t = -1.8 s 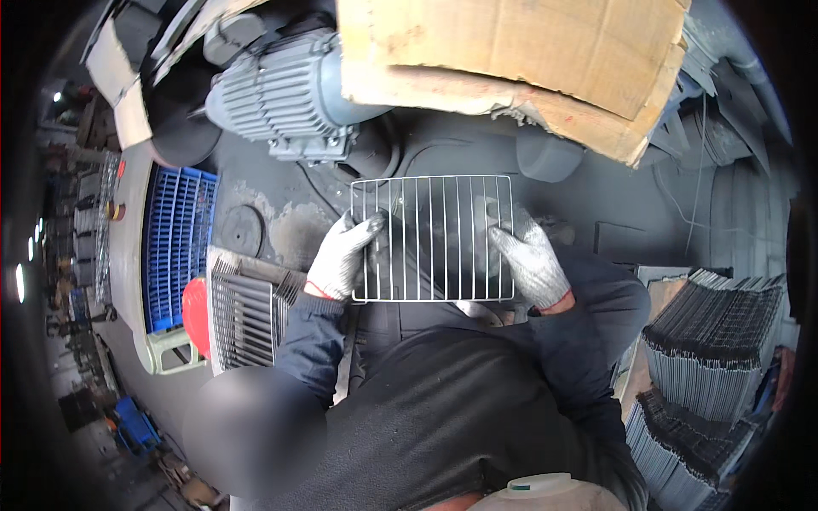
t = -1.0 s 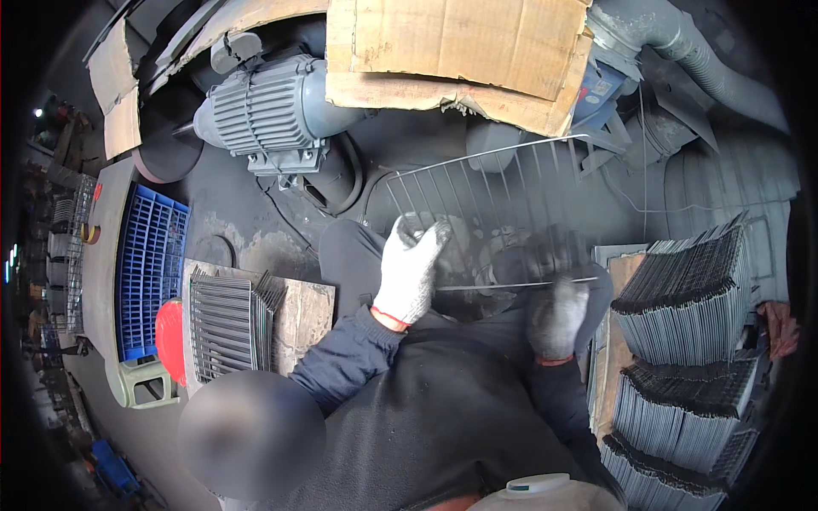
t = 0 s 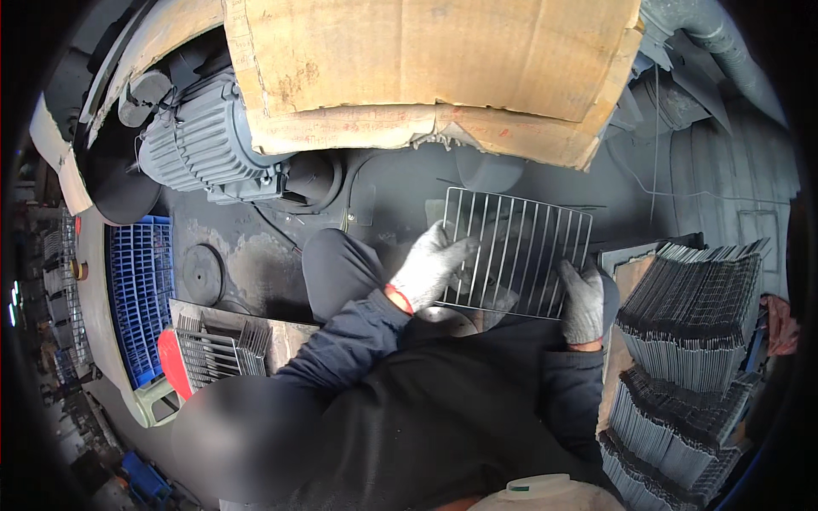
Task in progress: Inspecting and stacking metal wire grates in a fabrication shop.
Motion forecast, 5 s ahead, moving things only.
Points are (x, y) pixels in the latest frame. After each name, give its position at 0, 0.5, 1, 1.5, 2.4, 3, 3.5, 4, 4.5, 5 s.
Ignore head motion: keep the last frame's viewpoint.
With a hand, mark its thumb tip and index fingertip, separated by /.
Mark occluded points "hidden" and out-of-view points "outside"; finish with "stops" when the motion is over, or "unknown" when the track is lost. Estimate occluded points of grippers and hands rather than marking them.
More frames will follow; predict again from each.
metal wire grate: (514, 253) (504, 254) (462, 241) (412, 250) (436, 298) (430, 304) (432, 302) (431, 299) (434, 300) (458, 297)
left hand: (466, 241)/(462, 232) (459, 236)/(453, 232) (418, 229)/(420, 227) (360, 242)/(366, 241) (384, 314)/(377, 304) (380, 306)/(376, 295) (380, 302)/(380, 293) (379, 297)/(379, 289) (382, 305)/(381, 298) (398, 287)/(396, 293)
right hand: (559, 260)/(554, 251) (553, 258)/(550, 254) (527, 241)/(520, 234) (469, 237)/(462, 223) (493, 300)/(492, 283) (480, 298)/(478, 282) (479, 298)/(477, 293) (478, 293)/(475, 286) (485, 291)/(480, 278) (552, 283)/(525, 273)

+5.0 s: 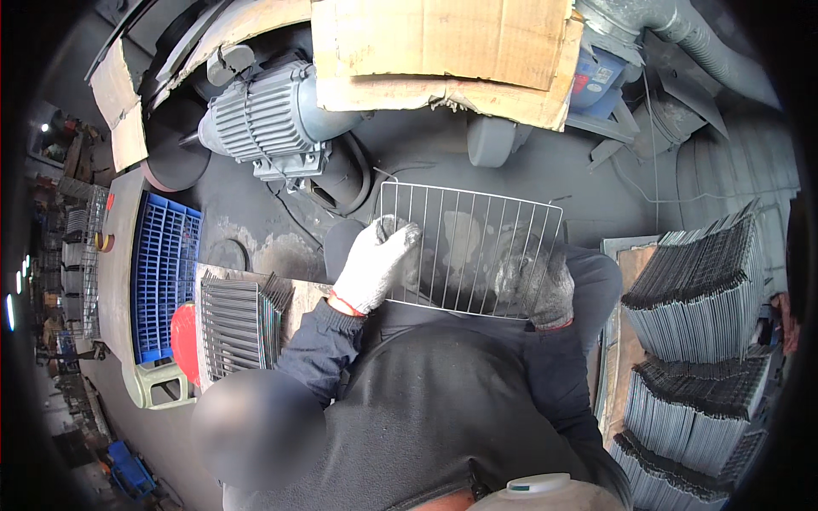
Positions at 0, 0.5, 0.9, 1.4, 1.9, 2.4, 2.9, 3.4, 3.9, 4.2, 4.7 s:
metal wire grate: (468, 250) (477, 246) (508, 226) (492, 206) (453, 218) (449, 245) (448, 242) (464, 217) (475, 219) (475, 218) (448, 217)
left hand: (415, 232)/(414, 240) (432, 233)/(420, 236) (446, 237)/(395, 193) (426, 232)/(367, 212) (397, 218)/(400, 224) (402, 230)/(403, 236) (408, 228)/(409, 228) (425, 196)/(427, 197) (433, 194)/(430, 205) (439, 190)/(442, 204) (409, 194)/(414, 203)
right hand: (553, 246)/(528, 237) (547, 240)/(576, 223) (541, 238)/(543, 224) (542, 236)/(522, 224) (521, 233)/(514, 222) (506, 236)/(506, 226) (507, 245)/(501, 246) (519, 226)/(519, 229) (526, 238)/(518, 222) (535, 218)/(525, 216) (502, 215)/(495, 221)

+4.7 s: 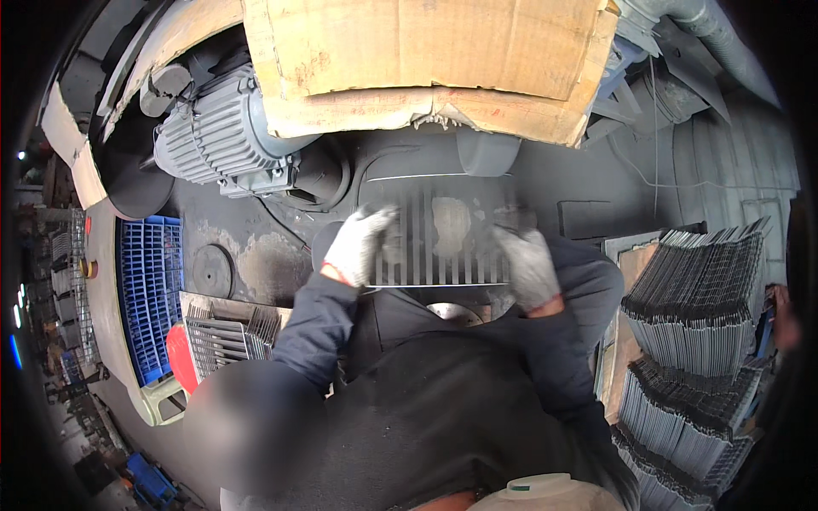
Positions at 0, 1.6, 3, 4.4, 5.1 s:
metal wire grate: (437, 233) (670, 305) (754, 297) (755, 283) (755, 283)
left hand: (392, 209)/(398, 215) (427, 256)/(429, 243) (422, 279)/(426, 275) (408, 241)/(429, 253) (409, 243)/(431, 254)
right hand: (498, 229)/(490, 234) (686, 343)/(687, 331) (742, 332)/(755, 323) (746, 312)/(760, 315) (751, 311)/(754, 315)

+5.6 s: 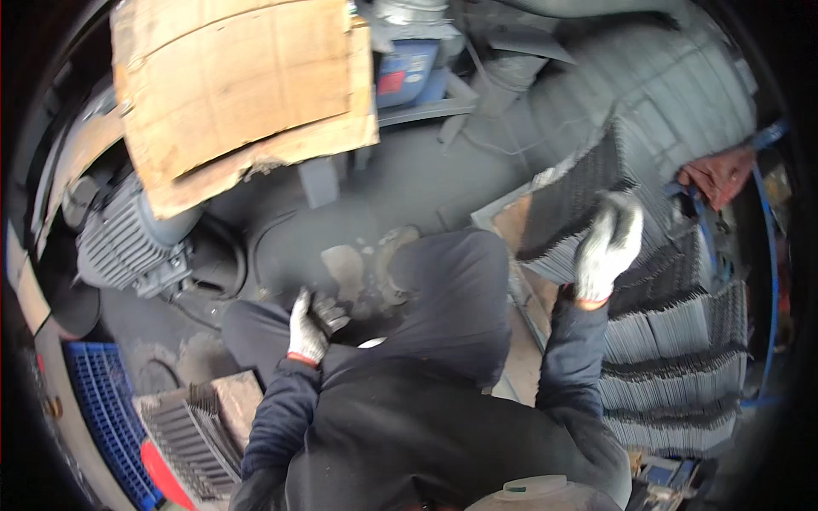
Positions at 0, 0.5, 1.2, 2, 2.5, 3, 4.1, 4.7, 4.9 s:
metal wire grate: hidden hidden (193, 444) (189, 450) (255, 379) (354, 272) (348, 295) stops
left hand: (304, 288)/(325, 293) (306, 288)/(326, 293) (163, 422)/(149, 412) (146, 459)/(140, 453) (248, 369)/(231, 348) (320, 302)/(272, 263) (311, 294)/(309, 301) stops
right hand: (596, 203)/(599, 198) (347, 292)/(365, 298) (358, 304)/(370, 300) (364, 309)/(372, 300) (354, 302)/(348, 267) (395, 254)/(390, 253) (382, 255)/(373, 257) stops

